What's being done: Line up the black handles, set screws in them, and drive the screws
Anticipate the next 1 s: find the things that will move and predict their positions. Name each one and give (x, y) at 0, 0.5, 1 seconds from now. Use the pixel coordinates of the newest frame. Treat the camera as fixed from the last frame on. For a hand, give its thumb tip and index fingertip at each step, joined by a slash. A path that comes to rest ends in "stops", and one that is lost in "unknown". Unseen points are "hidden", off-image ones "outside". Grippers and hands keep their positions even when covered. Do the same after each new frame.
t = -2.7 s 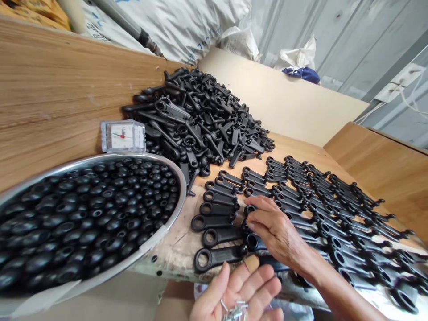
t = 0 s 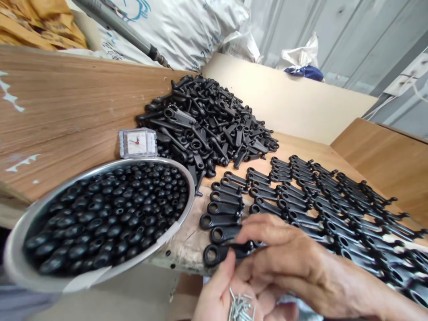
handful of small silver screws: (241, 308) (232, 297) (223, 288)
right hand: (261, 265)/(250, 278) (245, 199)/(242, 206) (249, 206)/(240, 211)

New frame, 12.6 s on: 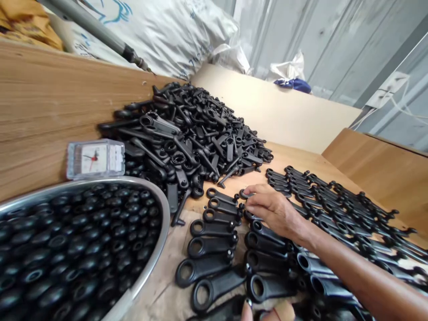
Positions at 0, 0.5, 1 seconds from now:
right hand: (249, 207)/(249, 216) (242, 208)/(243, 217) outside

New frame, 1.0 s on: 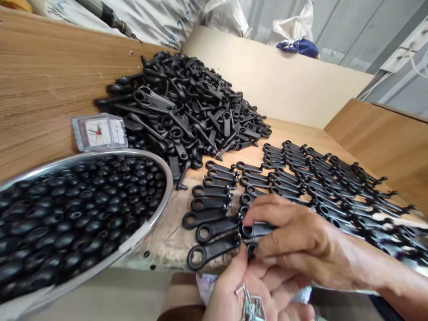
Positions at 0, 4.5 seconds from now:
handful of small silver screws: (252, 307) outside
left hand: (253, 246)/(290, 254) (309, 308)/outside

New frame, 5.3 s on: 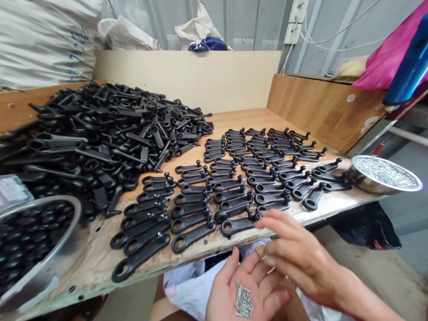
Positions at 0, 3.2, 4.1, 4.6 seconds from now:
handful of small silver screws: (243, 300) (224, 264) (254, 264) (224, 287)
left hand: (245, 250)/(268, 248) (232, 240)/(250, 235) (253, 223)/(273, 223) (226, 233)/(239, 236)
right hand: (271, 254)/(265, 260) (251, 215)/(253, 221) (275, 261)/(269, 268) (231, 298)/(226, 290)

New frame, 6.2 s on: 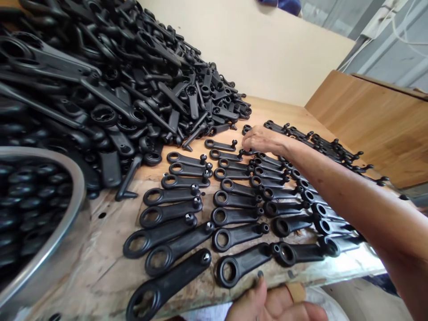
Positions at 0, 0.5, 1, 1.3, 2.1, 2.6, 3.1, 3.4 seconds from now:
right hand: (247, 148)/(247, 152) (292, 256)/(285, 262) outside outside outside (261, 157)/(260, 157) (256, 161)/(255, 160) (251, 162)/(250, 161)

